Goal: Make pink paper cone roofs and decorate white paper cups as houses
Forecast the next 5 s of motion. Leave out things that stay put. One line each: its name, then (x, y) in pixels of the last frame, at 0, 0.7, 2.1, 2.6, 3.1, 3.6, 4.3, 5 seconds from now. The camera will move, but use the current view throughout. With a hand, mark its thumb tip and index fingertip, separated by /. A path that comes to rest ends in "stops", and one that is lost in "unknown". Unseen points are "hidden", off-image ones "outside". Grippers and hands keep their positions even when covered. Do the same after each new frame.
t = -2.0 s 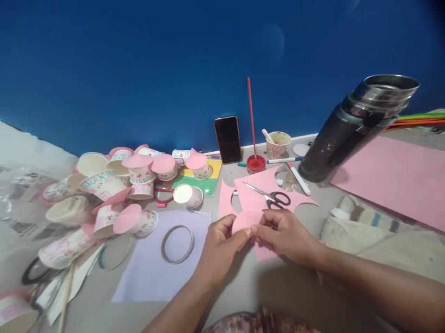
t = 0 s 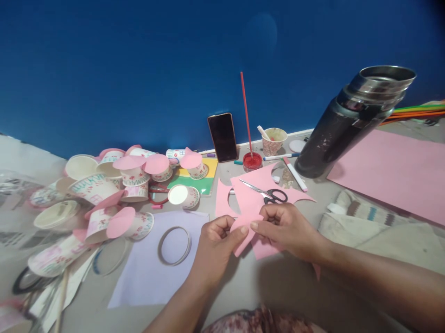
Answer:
pink paper circle: (245, 228) (247, 222) (250, 233) (245, 233) (246, 231) (249, 230) (229, 209) (219, 210)
black-handled scissors: (268, 194) (268, 194) (268, 194) (268, 194) (268, 194) (268, 194) (263, 196) (266, 183)
left hand: (252, 225)/(241, 241) (246, 228)/(241, 237) (250, 245)/(251, 245) (247, 242)/(239, 235) (244, 242)/(240, 232) (243, 230)/(240, 219) (228, 213)/(230, 209) (217, 214)/(214, 209)
right hand: (250, 225)/(264, 235) (250, 228)/(255, 229) (255, 245)/(252, 233) (253, 243)/(251, 234) (253, 238)/(253, 231) (257, 222)/(249, 208) (272, 197)/(273, 200) (262, 193)/(263, 196)

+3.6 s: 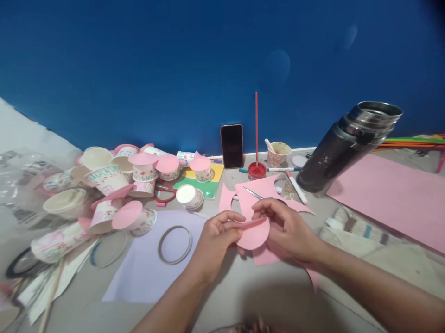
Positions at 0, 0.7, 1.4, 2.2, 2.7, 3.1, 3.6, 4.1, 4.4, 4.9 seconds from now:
pink paper circle: (252, 233) (234, 211) (226, 211) (210, 208) (217, 211) (215, 211) stops
black-handled scissors: (256, 195) (267, 205) (270, 192) (249, 238) (247, 238) (247, 237) (248, 237) (248, 238) (247, 239) (245, 242)
left hand: (247, 232)/(245, 222) (234, 215)/(235, 212) (224, 215)/(220, 210) (205, 209)/(202, 205) (213, 210)/(209, 210) (214, 212)/(209, 211) (213, 212)/(207, 212) (214, 214)/(208, 210) (214, 209)/(222, 205) (216, 211)/(224, 206)
right hand: (261, 226)/(254, 213) (275, 205)/(275, 209) (267, 200)/(266, 204) (248, 261)/(258, 257) (246, 260)/(257, 259) (243, 256)/(257, 259) (246, 257)/(261, 260) (245, 260)/(263, 261) (243, 265)/(262, 263) (241, 270)/(259, 269)

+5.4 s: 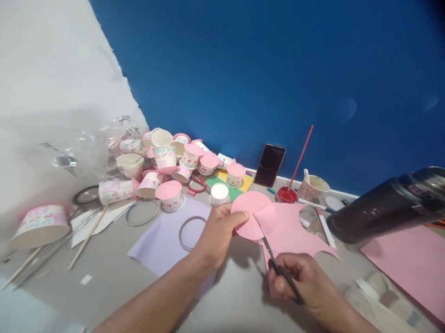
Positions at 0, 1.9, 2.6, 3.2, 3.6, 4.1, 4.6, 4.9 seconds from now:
pink paper circle: (252, 214) (254, 210) (249, 211) (254, 217) (254, 218) (275, 237) (261, 222) (258, 218)
black-handled scissors: (272, 256) hidden (278, 255) (276, 258) (277, 258) (287, 257) (289, 239) (288, 237)
left hand: (255, 213)/(262, 212) (251, 210)/(247, 219) (247, 213)/(242, 218) (255, 218)/(251, 223) (256, 217)/(256, 217) (278, 237)/(277, 233) (266, 227)/(260, 229) (265, 227)/(260, 221)

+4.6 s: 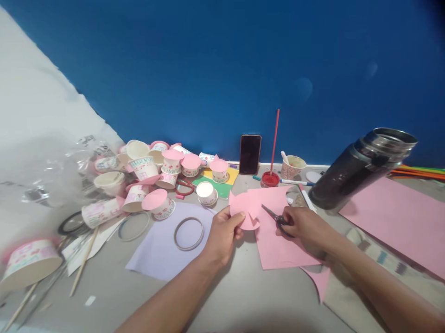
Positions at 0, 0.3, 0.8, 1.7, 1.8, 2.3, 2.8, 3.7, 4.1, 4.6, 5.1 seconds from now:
pink paper circle: (245, 210) (241, 207) (244, 213) (259, 235) (258, 235) (261, 241) (261, 237) (264, 239) (265, 236) (265, 241) (261, 240)
black-handled scissors: (277, 219) (275, 218) (273, 216) (267, 210) stops
left hand: (249, 214)/(245, 217) (247, 214)/(243, 209) (254, 217)/(251, 212) (255, 224)/(249, 228) (255, 225)/(250, 230) (257, 229)/(252, 232) (256, 226)/(249, 231) (264, 228)/(254, 231) (267, 230)/(256, 235) (263, 227)/(255, 234) (261, 225)/(254, 232)
right hand: (285, 227)/(291, 227) (286, 229)/(290, 225) (263, 226)/(265, 224) (269, 225)/(272, 232) (269, 226)/(270, 233) (268, 229)/(270, 237) (266, 229)/(266, 230) (272, 222)/(274, 229) (273, 220)/(275, 227) (315, 191)/(315, 201) (306, 219)/(313, 228)

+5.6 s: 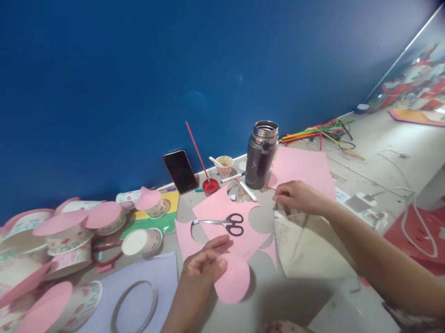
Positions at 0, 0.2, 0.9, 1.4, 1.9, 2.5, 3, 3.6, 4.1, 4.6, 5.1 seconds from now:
pink paper circle: (232, 279) (236, 281) (227, 275) (229, 294) (240, 278) (233, 268) (221, 261) (211, 248) (211, 253) (213, 259) (219, 261)
white glue stick: hidden hidden (245, 194) (220, 247) (222, 233) (219, 241) (224, 224) (232, 227) (232, 231) (230, 241) (228, 245)
left hand: (226, 256)/(221, 269) (233, 259)/(227, 269) (224, 257)/(221, 265) (219, 272)/(217, 277) (228, 258)/(225, 265) (222, 256)/(220, 256) (210, 248)/(208, 253) (202, 244)/(202, 246) (201, 247)/(205, 247) (200, 249)/(208, 250) (206, 248)/(209, 258)
right hand: (276, 196)/(280, 204) (269, 194)/(269, 199) (252, 197)/(254, 201) (224, 247)/(224, 248) (225, 239)/(229, 230) (223, 247)/(229, 244) (229, 227)/(230, 229) (237, 227)/(235, 227) (235, 229)/(238, 231) (237, 240)/(235, 240) (234, 239)/(234, 244)

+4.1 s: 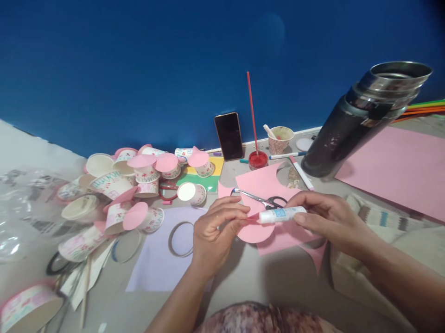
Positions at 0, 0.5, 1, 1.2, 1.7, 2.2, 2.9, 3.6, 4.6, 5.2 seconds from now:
pink paper circle: (255, 228) (255, 234) (262, 239) (259, 234) (257, 233) (257, 233) (260, 232) (266, 239) (270, 240) (267, 246)
white glue stick: (282, 215) (277, 223) (273, 226) (281, 220) (278, 219) (280, 218) (280, 215) (277, 230) (290, 216) (304, 214)
left hand: (244, 218)/(250, 220) (243, 220)/(251, 224) (249, 221)/(251, 231) (248, 218)/(247, 227) (247, 219)/(250, 224) (244, 218)/(247, 225) (249, 222)/(252, 228) (253, 226)/(257, 234) (260, 228)/(258, 236) (261, 235)/(254, 240)
right hand: (288, 215)/(287, 216) (286, 226)/(282, 225) (284, 225)/(280, 228) (289, 219)/(286, 221) (285, 215)/(285, 222) (289, 217)/(283, 215) (292, 216)/(285, 211) (288, 239)/(282, 231) (296, 222)/(293, 214) (296, 201)/(296, 201)

